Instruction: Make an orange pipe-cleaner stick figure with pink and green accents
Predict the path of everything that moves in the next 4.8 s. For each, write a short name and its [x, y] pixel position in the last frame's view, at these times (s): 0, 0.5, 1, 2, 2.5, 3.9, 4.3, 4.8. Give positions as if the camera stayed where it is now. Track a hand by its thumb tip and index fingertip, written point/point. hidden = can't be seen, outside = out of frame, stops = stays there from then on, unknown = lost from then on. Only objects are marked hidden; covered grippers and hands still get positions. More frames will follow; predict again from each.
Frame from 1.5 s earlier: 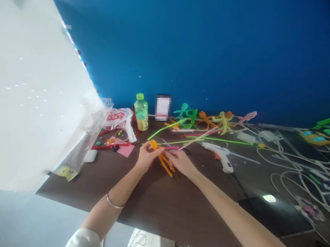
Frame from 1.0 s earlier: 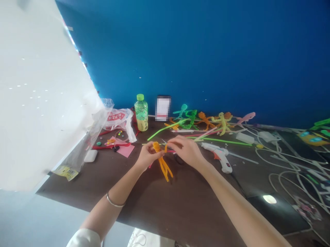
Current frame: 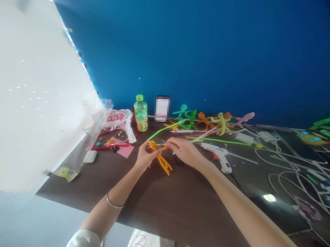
left hand: [162, 150]/[156, 147] [163, 151]/[155, 148] [160, 148]/[151, 147] [159, 148]/[150, 146] [157, 147]/[151, 144] [158, 146]/[150, 146] stops
right hand: [169, 144]/[168, 147] [165, 144]/[166, 148] [167, 153]/[166, 156] [166, 144]/[164, 146] [163, 145]/[163, 148] [165, 143]/[163, 147] [163, 145]/[163, 148] [166, 150]/[166, 154]

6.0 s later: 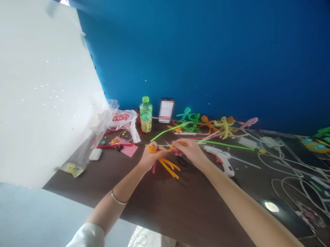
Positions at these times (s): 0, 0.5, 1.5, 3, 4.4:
orange pipe-cleaner figure with pink arm: [159, 156] [157, 153] [158, 154] [157, 153] [169, 161]
left hand: [166, 151]/[156, 150] [162, 147]/[152, 148] [162, 148]/[153, 148] [161, 146]/[152, 148] [174, 151]/[177, 151]
right hand: [172, 142]/[172, 147] [170, 154]/[171, 161] [168, 150]/[168, 156] [170, 149]/[168, 152] [183, 150]/[180, 151]

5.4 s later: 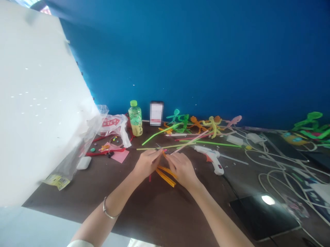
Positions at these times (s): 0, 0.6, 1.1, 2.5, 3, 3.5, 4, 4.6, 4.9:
orange pipe-cleaner figure with pink arm: [159, 168] [159, 171] [157, 168] [158, 172] [157, 172] [157, 174] [159, 173] [156, 176] [157, 173]
left hand: [160, 155]/[164, 150] [163, 158]/[166, 159] [159, 157]/[164, 157] [162, 157]/[167, 152] [161, 157]/[164, 155] [164, 159]/[166, 160] [162, 158]/[166, 156] [167, 164]/[168, 166] [165, 159]/[166, 162]
right hand: [169, 159]/[165, 159] [168, 156]/[165, 160] [173, 157]/[169, 155] [168, 161]/[166, 164] [171, 160]/[166, 157] [171, 157]/[170, 161] [169, 161]/[167, 165] [172, 158]/[169, 163] [169, 158]/[170, 166]

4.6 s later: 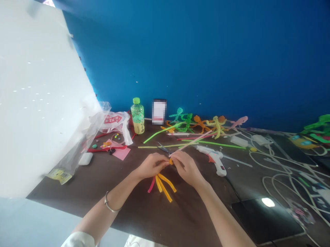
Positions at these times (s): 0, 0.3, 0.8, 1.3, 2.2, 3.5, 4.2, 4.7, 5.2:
orange pipe-cleaner figure with pink arm: [157, 175] [158, 172] [159, 175] [160, 173] [160, 174] [156, 171] [151, 168] [150, 167] [155, 173]
left hand: [169, 163]/[170, 165] [167, 159]/[167, 161] [166, 160]/[167, 161] [163, 158]/[165, 161] [164, 161]/[167, 164] [167, 160]/[166, 164] [167, 162]/[163, 167] [164, 163]/[161, 166] [166, 165]/[162, 167]
right hand: [174, 158]/[171, 163] [171, 157]/[172, 165] [169, 157]/[172, 163] [166, 160]/[166, 167] [169, 158]/[171, 162] [174, 162]/[167, 157] [175, 166]/[166, 165] [171, 166]/[166, 166] [167, 160]/[169, 165]

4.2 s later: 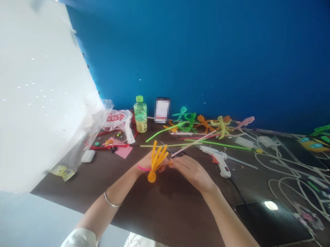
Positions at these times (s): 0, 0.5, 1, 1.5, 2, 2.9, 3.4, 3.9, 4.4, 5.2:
orange pipe-cleaner figure with pink arm: [154, 167] [153, 167] [158, 173] [162, 177] [165, 154] [164, 151] [166, 153] [169, 158] [153, 141] [146, 136]
left hand: [171, 162]/[166, 167] [167, 163]/[163, 165] [169, 165]/[165, 166] [166, 161]/[165, 166] [155, 142]/[157, 144] [165, 152]/[166, 148] [168, 156]/[168, 151] [171, 158]/[171, 154] [155, 145]/[152, 136] [146, 137]/[147, 136]
right hand: [178, 166]/[169, 164] [174, 166]/[169, 166] [171, 160]/[172, 165] [171, 158]/[176, 163] [183, 150]/[184, 152] [184, 150]/[181, 150] [180, 152]/[181, 150] [179, 152]/[178, 147] [188, 149]/[186, 149] [169, 159]/[163, 159]

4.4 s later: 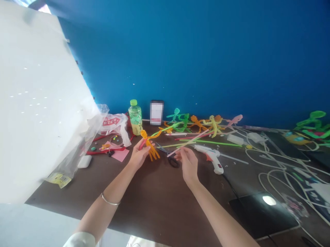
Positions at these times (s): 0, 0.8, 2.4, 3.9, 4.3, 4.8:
orange pipe-cleaner figure with pink arm: [148, 143] [141, 139] [142, 140] [138, 140] [136, 138] [139, 139]
curved bright green pipe cleaner: [162, 130] [162, 130] [162, 130] [162, 130] [162, 130] [165, 122]
pale yellow-green pipe cleaner: [169, 146] [169, 146] [187, 127] [169, 179] [161, 136] [161, 136]
left hand: [150, 147]/[147, 138] [142, 139]/[142, 138] [139, 139]/[141, 138] [136, 138]/[138, 140] [133, 137]/[136, 142] [136, 138]/[140, 139]
right hand: [181, 148]/[180, 149] [164, 160]/[159, 160] [172, 131]/[165, 131] [154, 173]/[157, 174] [159, 136]/[151, 134] [156, 122]/[150, 118]

